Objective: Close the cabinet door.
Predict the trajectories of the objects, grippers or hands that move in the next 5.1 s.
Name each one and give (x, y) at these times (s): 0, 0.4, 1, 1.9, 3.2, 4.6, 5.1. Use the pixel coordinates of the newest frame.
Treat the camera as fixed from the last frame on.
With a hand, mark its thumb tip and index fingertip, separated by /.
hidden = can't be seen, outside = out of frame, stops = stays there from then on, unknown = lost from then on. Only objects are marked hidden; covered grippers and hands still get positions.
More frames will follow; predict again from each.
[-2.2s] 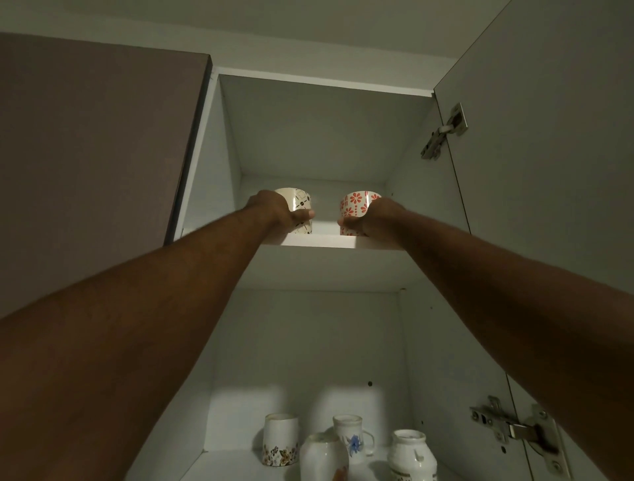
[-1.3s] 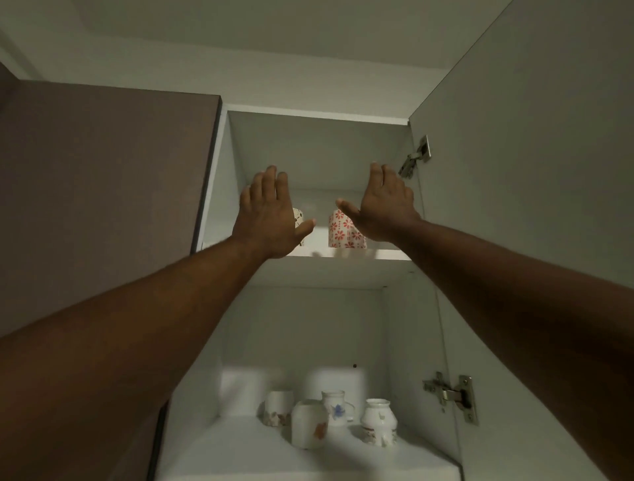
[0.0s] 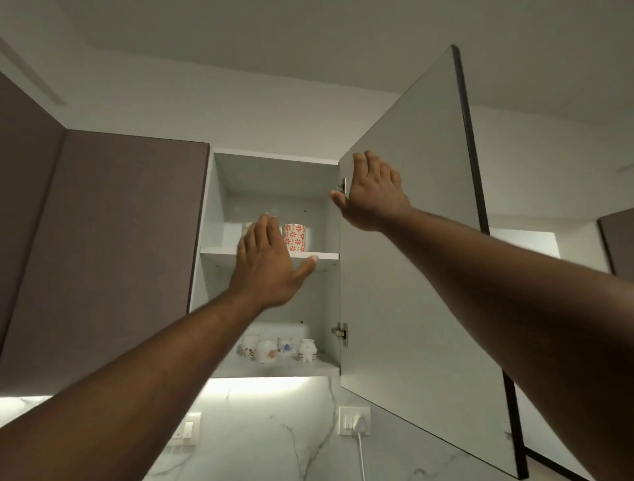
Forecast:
cabinet door with taped drawing: (416, 273) (416, 273) (415, 261) (367, 261) (282, 270) (292, 264) (290, 267)
left hand: (315, 254)/(272, 212) (410, 280)/(358, 243) (517, 340)/(446, 297) (412, 344)/(393, 305) (205, 329)/(203, 311) (194, 326)/(190, 300) (195, 325)/(192, 301)
right hand: (333, 187)/(361, 150) (391, 178)/(415, 140) (460, 180)/(483, 152) (379, 174)/(400, 133) (211, 203)/(222, 169) (213, 276)/(221, 253) (214, 278)/(222, 257)

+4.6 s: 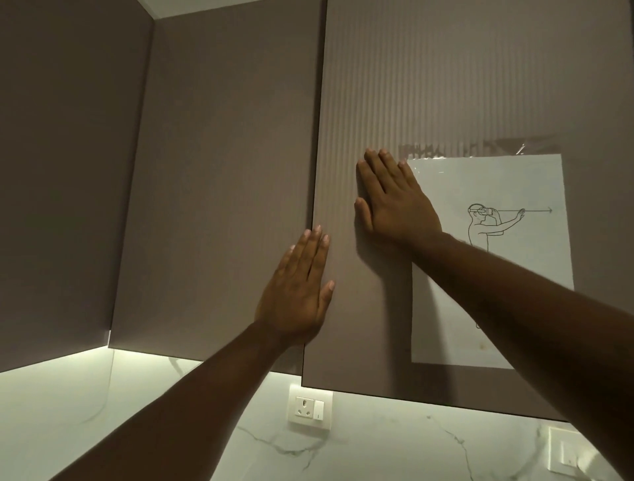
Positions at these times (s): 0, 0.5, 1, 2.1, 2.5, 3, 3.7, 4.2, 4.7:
cabinet door with taped drawing: (471, 188) (465, 194) (401, 233) stops
plain brown cabinet door: (223, 178) (223, 178) (223, 178) (241, 215) (212, 195) (175, 175) (194, 165) (311, 136) (448, 102)
left hand: (331, 279)/(322, 238) (332, 279)/(324, 239) (233, 325)/(231, 282) (153, 344)/(165, 294) (97, 363)/(125, 304) outside/(58, 342) outside/(99, 381) unknown
right hand: (358, 196)/(366, 159) (359, 201)/(368, 166) (282, 279)/(293, 247) (232, 365)/(219, 295) (223, 370)/(204, 301) (235, 378)/(207, 315) (251, 404)/(255, 332) (403, 225)/(400, 114) outside

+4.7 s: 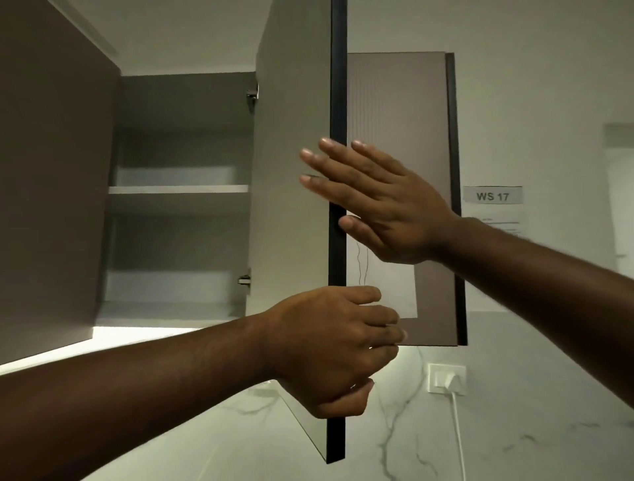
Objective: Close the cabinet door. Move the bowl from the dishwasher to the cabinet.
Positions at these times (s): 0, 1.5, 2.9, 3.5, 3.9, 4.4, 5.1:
plain brown cabinet door: (297, 203) (345, 224) (326, 333) hidden hidden hidden hidden
left hand: (370, 378)/(380, 335) (411, 360)/(447, 332) outside outside outside unknown
right hand: (336, 209)/(308, 164) (434, 249)/(420, 212) outside outside unknown

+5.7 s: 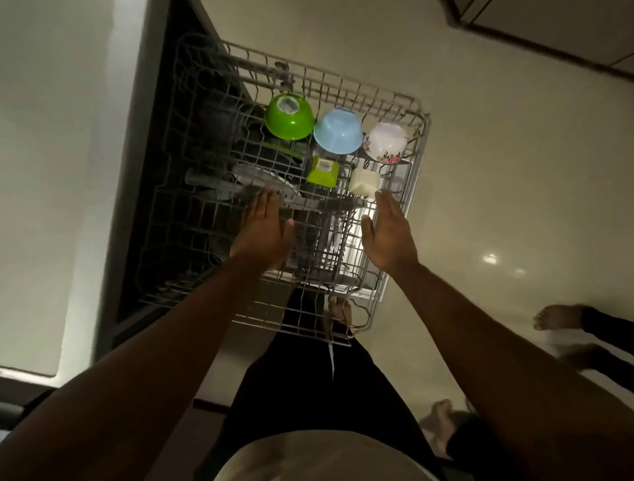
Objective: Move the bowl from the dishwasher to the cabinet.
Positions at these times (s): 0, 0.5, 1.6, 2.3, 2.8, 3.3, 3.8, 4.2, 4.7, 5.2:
dark blue cup: (252, 241) (252, 241) (256, 248) (258, 245) (276, 277) (298, 375) outside outside outside outside
small lime green square bowl: (323, 172) (323, 172) (301, 157) (305, 159) (327, 222) (358, 289) (300, 416) outside outside outside
left hand: (289, 217)/(271, 187) (269, 245)/(251, 215) (264, 260)/(253, 229) (262, 260)/(247, 223) (289, 294)/(265, 255) (326, 389)/(283, 355) outside outside outside outside
right hand: (365, 216)/(380, 194) (322, 186)/(336, 162) (281, 163)/(319, 155) (290, 169)/(308, 163) (318, 249)/(331, 223) (357, 321)/(363, 283) (313, 465)/(298, 392) outside outside outside

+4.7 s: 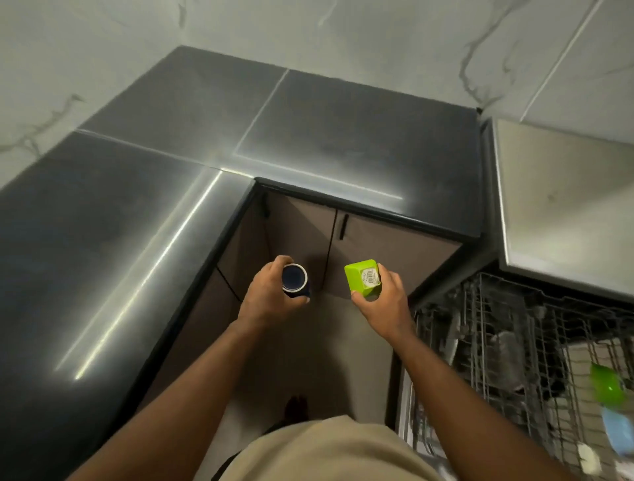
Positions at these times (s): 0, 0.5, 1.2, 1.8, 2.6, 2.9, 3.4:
dark blue cup: (294, 281) (248, 145) outside outside outside outside outside
small lime green square bowl: (363, 278) (335, 162) outside outside outside outside outside
left hand: (310, 301)/(294, 263) (269, 161)/(243, 121) outside outside outside outside outside
right hand: (353, 292)/(375, 265) (326, 178)/(344, 143) outside outside outside outside outside

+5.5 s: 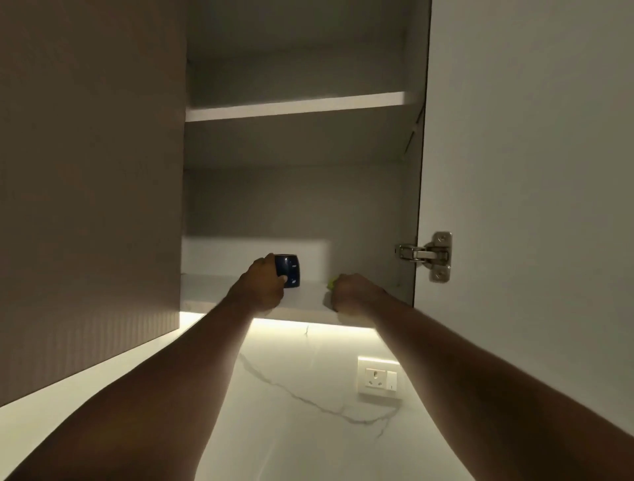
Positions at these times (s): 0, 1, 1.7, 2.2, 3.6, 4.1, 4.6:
small lime green square bowl: (334, 286) (373, 297) (373, 297) hidden hidden hidden hidden
left hand: (283, 278)/(275, 261) (326, 454)/(282, 370) unknown
right hand: (341, 297)/(342, 297) (460, 426)/(434, 367) unknown

